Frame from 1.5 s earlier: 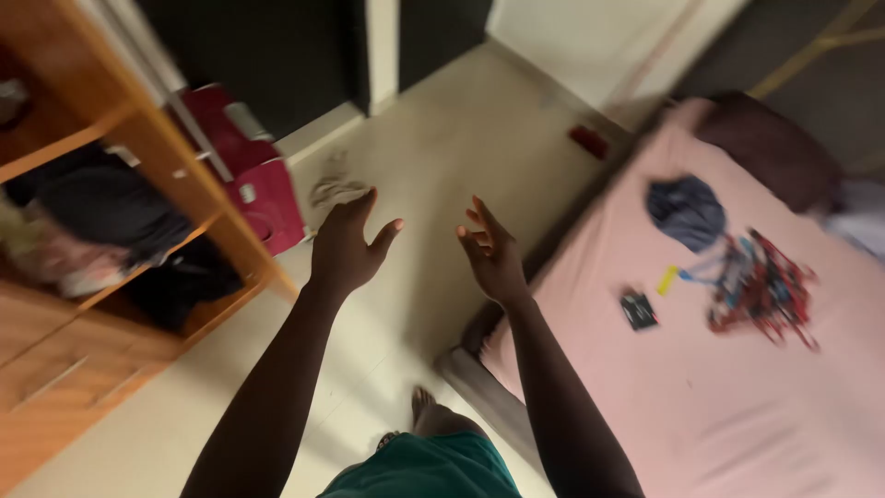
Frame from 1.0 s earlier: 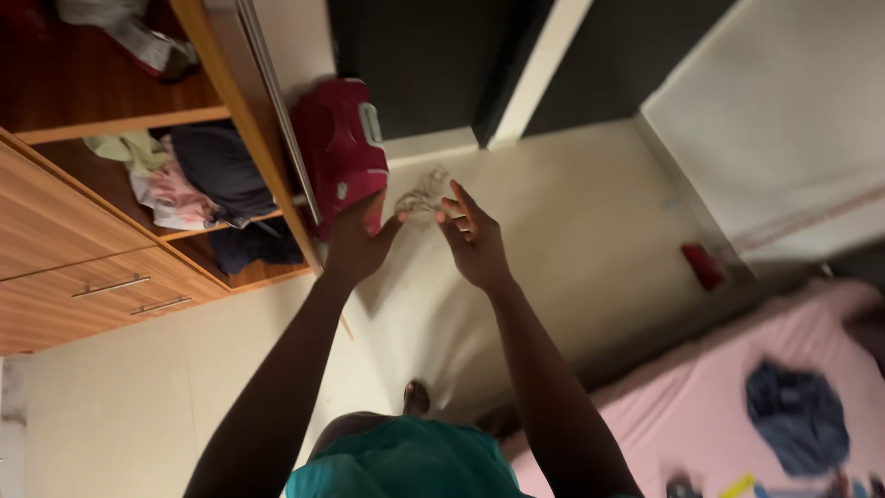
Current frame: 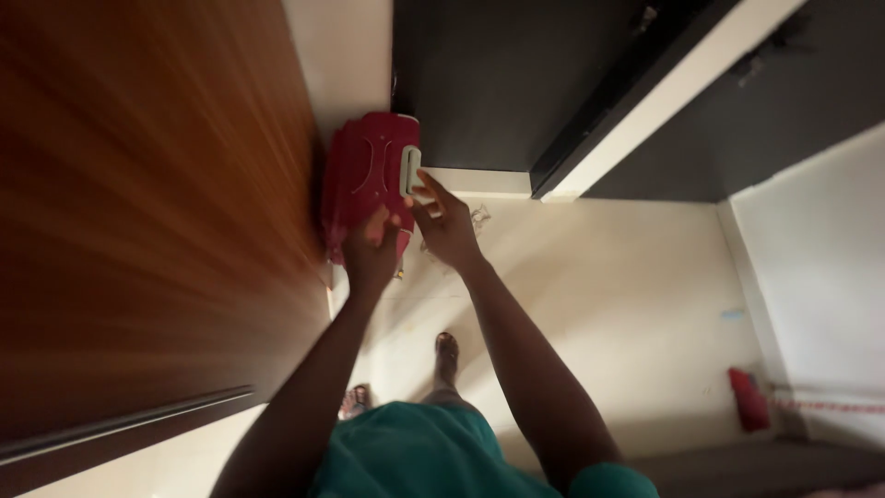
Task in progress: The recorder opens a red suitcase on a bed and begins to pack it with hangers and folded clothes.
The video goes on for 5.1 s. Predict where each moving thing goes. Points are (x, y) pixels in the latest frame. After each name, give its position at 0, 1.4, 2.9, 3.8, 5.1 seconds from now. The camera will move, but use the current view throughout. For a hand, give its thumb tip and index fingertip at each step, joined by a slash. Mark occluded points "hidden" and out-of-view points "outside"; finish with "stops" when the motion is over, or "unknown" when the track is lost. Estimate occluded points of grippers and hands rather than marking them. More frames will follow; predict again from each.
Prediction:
red suitcase: (371, 183) (371, 183) (377, 194) (341, 244) outside
left hand: (396, 220)/(386, 208) (340, 176)/(328, 175) (358, 228)/(350, 234) (389, 429)/(398, 418) outside
right hand: (408, 203)/(421, 170) (367, 143)/(366, 135) (378, 197)/(373, 183) (302, 146)/(296, 123) unknown

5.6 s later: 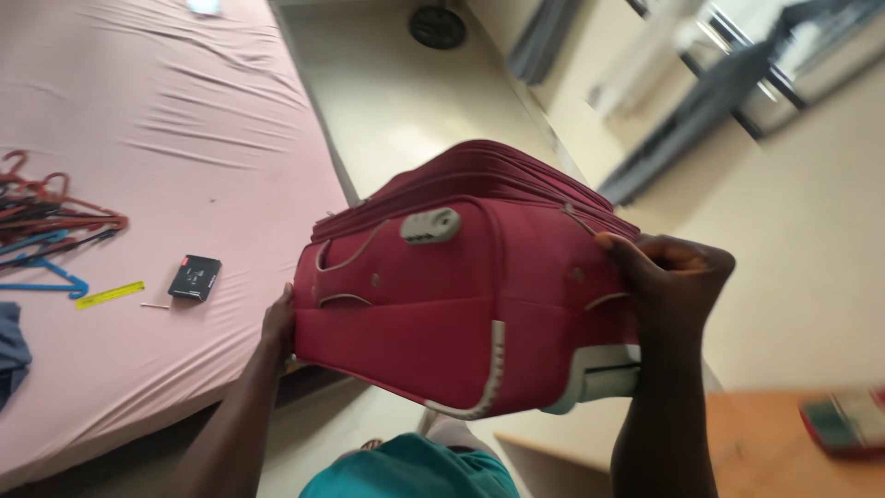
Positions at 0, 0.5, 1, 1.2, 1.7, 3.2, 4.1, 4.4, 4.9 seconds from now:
red suitcase: (463, 284) (457, 190) (432, 123) (412, 97) (359, 45) outside outside outside outside
left hand: (287, 283)/(309, 293) (285, 256)/(310, 272) (272, 215)/(298, 216) (265, 188)/(292, 193) (218, 180)/(246, 185) (107, 35)/(114, 28) (192, 94)/(184, 87) (231, 127)/(219, 120) (127, 89)/(146, 50)
right hand: (607, 232)/(618, 251) (611, 73)/(613, 78) outside outside outside outside outside outside/(274, 4) (270, 41)/(246, 28)

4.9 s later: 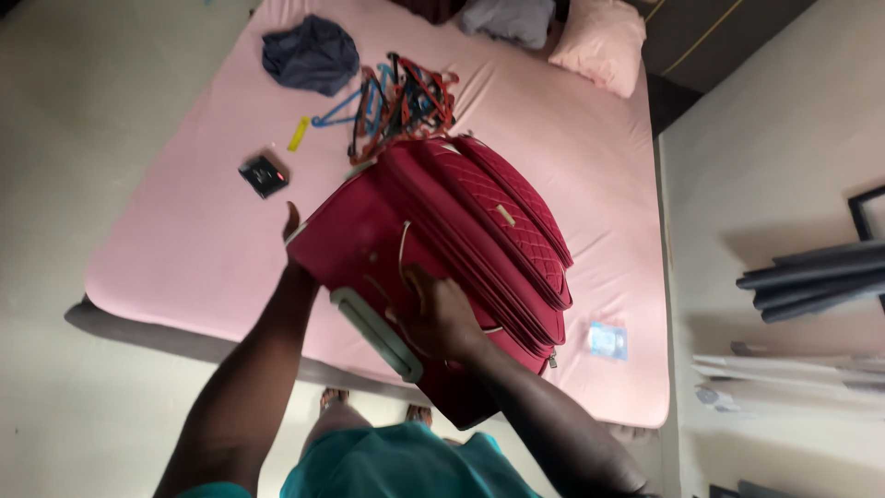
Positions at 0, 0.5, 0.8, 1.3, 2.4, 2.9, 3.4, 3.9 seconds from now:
red suitcase: (436, 270) (399, 217) (374, 236) (368, 247) (406, 231) (434, 259) (427, 246) (429, 239)
left hand: (290, 201)/(358, 194) (317, 228)/(311, 229) (264, 267)/(267, 261) (233, 275)/(260, 280) (277, 213)/(283, 212) (324, 222)/(322, 235) (312, 228)/(321, 231) (268, 256)/(290, 264)
right hand: (388, 315)/(401, 280) (313, 210)/(324, 213) (285, 222)/(289, 197) (424, 183)/(435, 180) (512, 195)/(513, 226) (532, 243)/(532, 276) (456, 213)/(471, 196) (310, 311)/(313, 309)

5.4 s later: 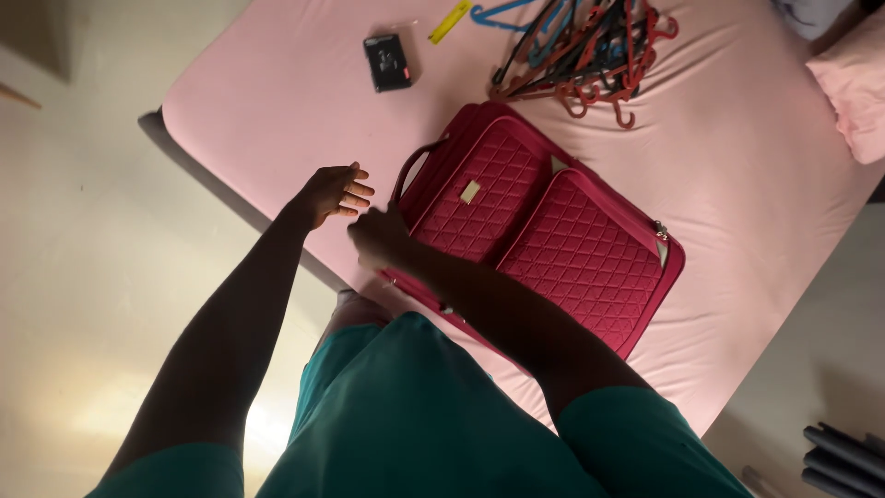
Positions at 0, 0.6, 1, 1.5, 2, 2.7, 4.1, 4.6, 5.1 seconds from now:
red suitcase: (532, 238) (524, 244) (516, 251) (503, 258) (484, 251) (488, 240) (511, 254) (516, 263) (548, 230)
left hand: (355, 163)/(368, 177) (406, 226)/(399, 216) (436, 222)/(408, 191) (480, 185)/(462, 120) (586, 200)/(567, 154) (601, 219)/(579, 179) (536, 129)/(512, 121) (528, 113)/(509, 122) (440, 155)/(442, 165)
right hand: (370, 257)/(365, 246) (443, 149)/(441, 131) (464, 106)/(469, 92) (496, 95)/(504, 94) (643, 220)/(638, 223) (631, 298)/(633, 303) (592, 386)/(591, 368) (608, 367)/(602, 351) (706, 231)/(693, 223)

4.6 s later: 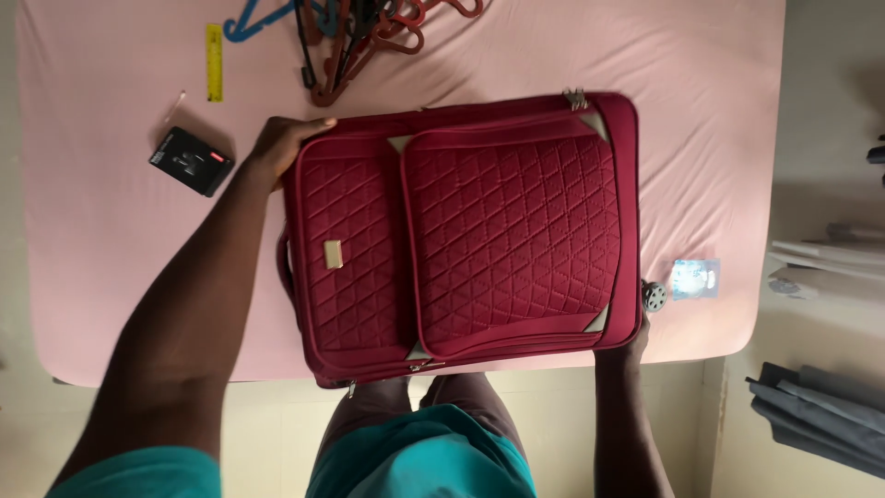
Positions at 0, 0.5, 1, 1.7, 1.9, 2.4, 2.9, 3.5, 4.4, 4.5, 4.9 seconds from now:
red suitcase: (463, 238) (469, 183) (481, 194) (504, 200) (519, 221) (756, 280) (834, 269) (724, 229) (525, 208) (531, 207) (547, 218)
small light blue packet: (694, 278) (694, 278) (694, 278) (694, 278) (694, 278) (694, 278) (708, 278) (712, 282) (726, 307) stops
left hand: (331, 119)/(330, 136) (286, 232)/(305, 229) (353, 212)/(353, 212) (435, 132)/(403, 172) (488, 132)/(480, 150) outside outside (846, 243)/(820, 243) (731, 239)/(717, 217) (731, 235)/(723, 213) (645, 123)/(645, 116)
right hand: (613, 277)/(599, 264) (614, 75)/(598, 74) (631, 42)/(599, 56) (623, 185)/(615, 170) (643, 209)/(613, 207) (815, 299)/(764, 261) (703, 287)/(731, 273) (718, 289)/(725, 284) (701, 267)/(693, 269) (694, 268)/(695, 268) (660, 214)/(658, 214)

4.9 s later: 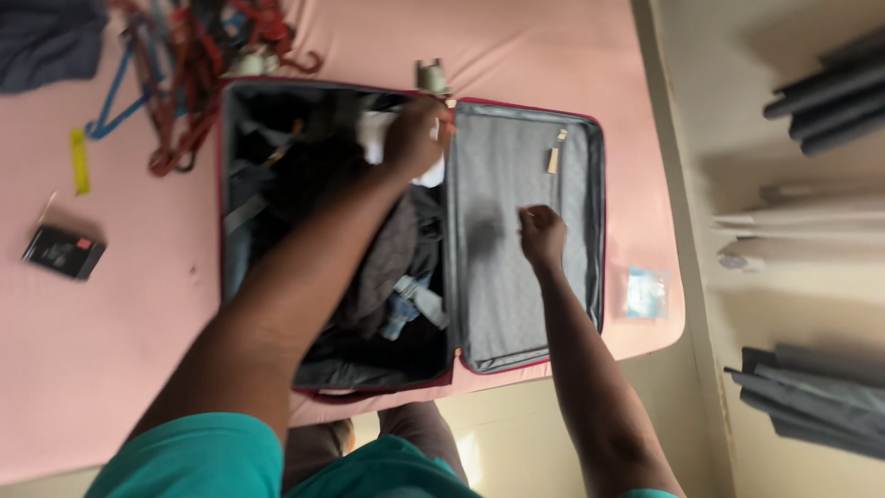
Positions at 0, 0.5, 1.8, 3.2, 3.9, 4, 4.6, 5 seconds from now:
red suitcase: (380, 238) (366, 229) (372, 233) (389, 201) (408, 198) (392, 194) (359, 206) (357, 212)
left hand: (450, 127)/(444, 121) (228, 181)/(199, 168) (256, 200)/(249, 199) (293, 111)/(293, 94) (271, 123)/(280, 114) (255, 134)/(262, 126) (211, 228)/(210, 217) (222, 206)/(213, 189)
right hand: (520, 210)/(524, 210) (449, 219)/(472, 220) (470, 217)/(483, 211) (527, 238)/(548, 209) (534, 268)/(542, 272) (532, 256)/(536, 259) (521, 199)/(522, 197) (511, 216)/(527, 197)

